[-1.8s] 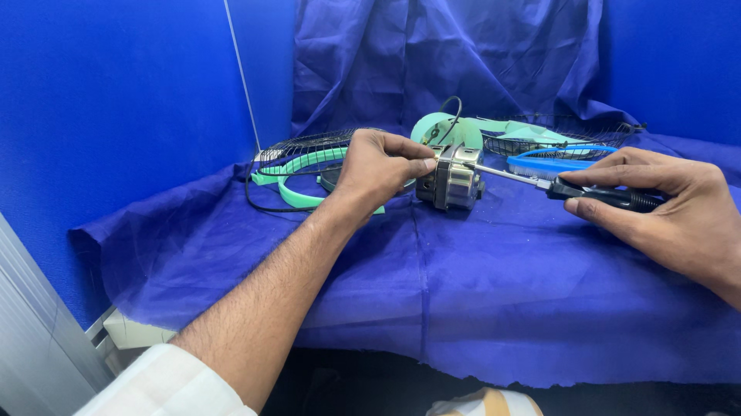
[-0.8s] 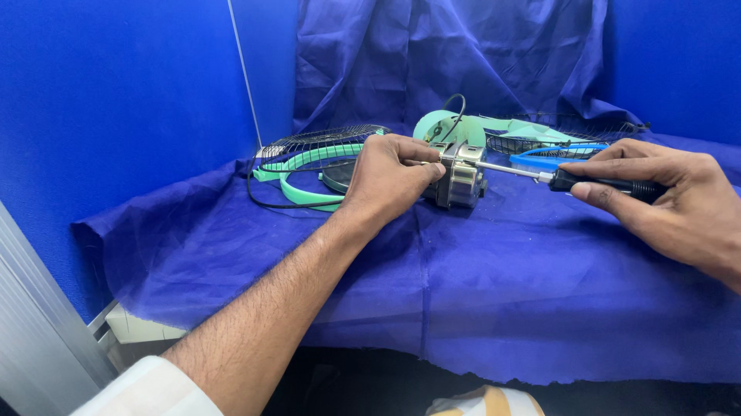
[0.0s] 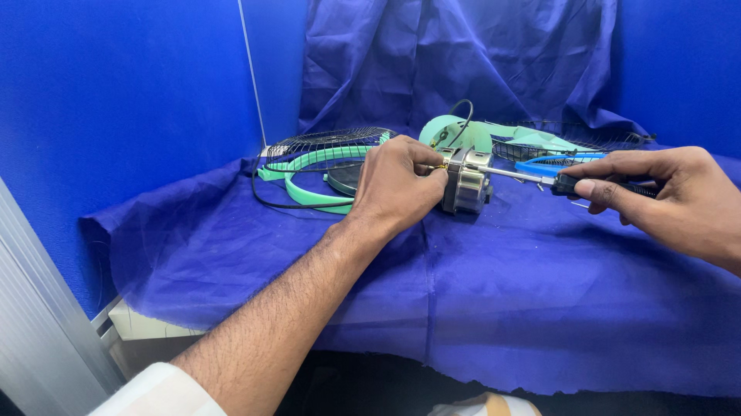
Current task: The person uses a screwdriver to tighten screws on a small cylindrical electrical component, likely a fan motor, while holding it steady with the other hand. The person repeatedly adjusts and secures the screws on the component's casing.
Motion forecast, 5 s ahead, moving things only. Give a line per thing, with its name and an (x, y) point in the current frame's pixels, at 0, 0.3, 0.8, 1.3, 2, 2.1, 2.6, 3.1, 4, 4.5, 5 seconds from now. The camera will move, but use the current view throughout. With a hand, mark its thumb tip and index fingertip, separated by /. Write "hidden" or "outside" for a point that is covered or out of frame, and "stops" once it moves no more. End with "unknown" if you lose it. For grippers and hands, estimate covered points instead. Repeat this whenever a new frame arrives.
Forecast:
black-handled screwdriver: (563, 184) (562, 185) (564, 185) (566, 187) (567, 188) (569, 190) (567, 189) (559, 188) (541, 191) (563, 194) (562, 197)
cylindrical metal fan motor: (459, 180) (457, 180) (459, 182) (458, 181) (459, 181) (460, 181) (461, 181) (456, 181) (443, 181) (464, 184) (459, 183)
left hand: (437, 173)/(444, 161) (438, 166)/(436, 157) (439, 164)/(437, 162) (442, 170)/(441, 160) (444, 176)/(447, 161) (452, 181)/(450, 161) (467, 179)/(448, 163) (455, 177)/(437, 159) (440, 180)/(429, 163) (468, 184)/(451, 167) (459, 183)/(439, 169)
right hand: (584, 190)/(567, 180) (582, 191)/(565, 179) (583, 192)/(568, 181) (580, 213)/(587, 183) (594, 202)/(587, 188) (594, 200)/(586, 187) (596, 197)/(588, 185) (585, 216)/(590, 189) (565, 210)/(565, 193) (589, 220)/(586, 198) (587, 223)/(591, 200)

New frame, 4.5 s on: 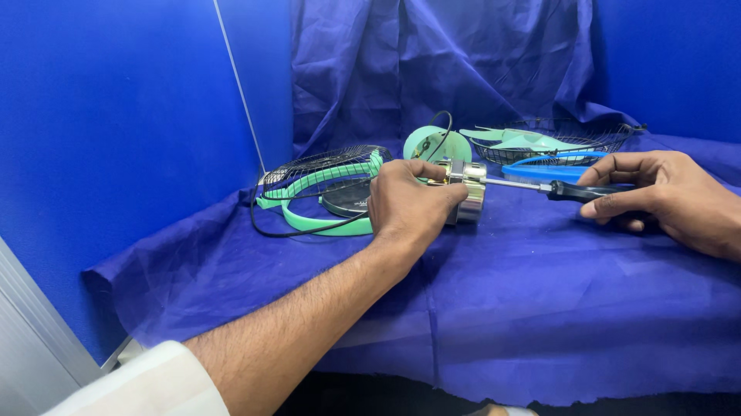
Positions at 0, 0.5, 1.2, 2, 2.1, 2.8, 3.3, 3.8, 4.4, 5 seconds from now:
black-handled screwdriver: (560, 191) (558, 194) (564, 181) (565, 179) (566, 178) (561, 178) stops
left hand: (461, 193)/(443, 177) (453, 192)/(432, 179) (458, 189)/(439, 178) (457, 192)/(442, 181) (457, 192)/(442, 181) (457, 189)/(436, 176) (440, 178)/(438, 175) stops
right hand: (589, 215)/(584, 193) (586, 219)/(589, 194) (595, 192)/(602, 167) (612, 185)/(606, 168) (619, 170)/(607, 169) (613, 171)/(604, 156) (615, 172)/(604, 155) (614, 170)/(601, 160) (615, 173)/(603, 160) (614, 161)/(599, 161)

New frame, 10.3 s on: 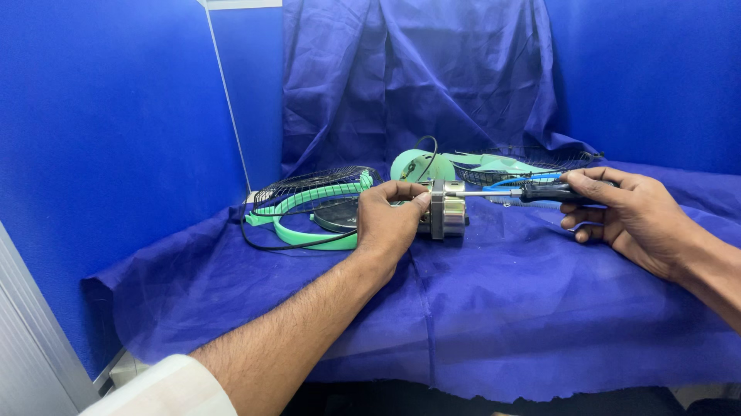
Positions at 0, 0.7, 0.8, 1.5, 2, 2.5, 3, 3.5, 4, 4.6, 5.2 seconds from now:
right hand: (578, 181)/(566, 181) (576, 189)/(561, 185) (574, 197)/(561, 185) (577, 180)/(561, 190) (577, 196)/(567, 181) (581, 179)/(567, 189) (576, 194)/(565, 187) (578, 191)/(565, 184) (576, 175)/(563, 197) (577, 173)/(564, 198) (580, 182)/(575, 192)

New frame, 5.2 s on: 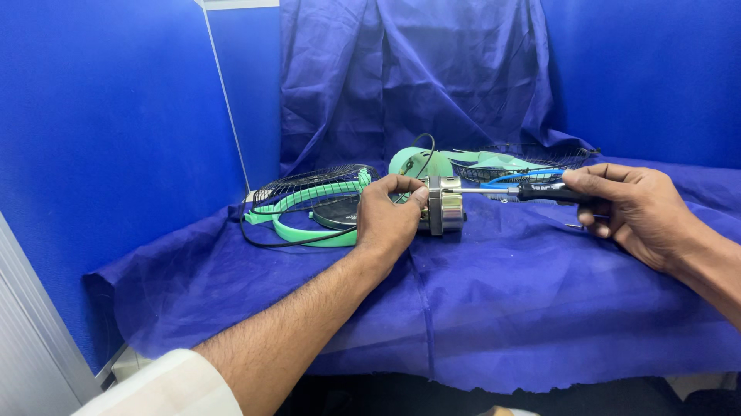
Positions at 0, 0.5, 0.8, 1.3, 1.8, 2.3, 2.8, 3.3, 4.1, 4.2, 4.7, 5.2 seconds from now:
right hand: (578, 178)/(574, 187) (575, 189)/(567, 176) (581, 170)/(567, 184) (577, 178)/(568, 190) (568, 199)/(560, 185) (571, 176)/(563, 184) (571, 195)/(565, 185) (577, 186)/(568, 188) (584, 172)/(575, 188) (581, 177)/(574, 189) (584, 185)/(575, 180) (585, 184)/(578, 180)

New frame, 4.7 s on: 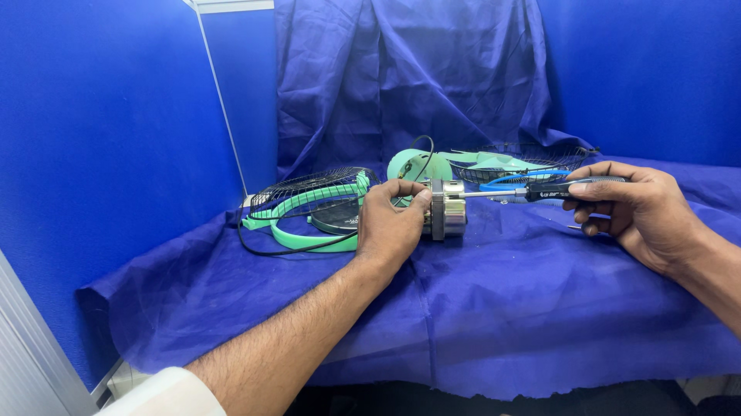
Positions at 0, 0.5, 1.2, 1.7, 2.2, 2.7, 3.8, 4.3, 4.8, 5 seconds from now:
black-handled screwdriver: (535, 192) (536, 192) (536, 192) (537, 190) (533, 195) (534, 191) (548, 187) stops
left hand: (426, 194)/(423, 193) (427, 194)/(424, 194) (428, 194)/(425, 194) (427, 195)/(424, 194) (427, 194)/(423, 192) (428, 195)/(426, 194) (430, 194)/(427, 192) (452, 209)/(406, 178) (460, 235)/(407, 180) (461, 238)/(413, 185)
right hand: (582, 185)/(573, 181) (583, 185)/(575, 180) (584, 184)/(574, 183) (584, 184)/(576, 183) (574, 193)/(562, 191) (579, 192)/(570, 181) (592, 164)/(586, 183) stops

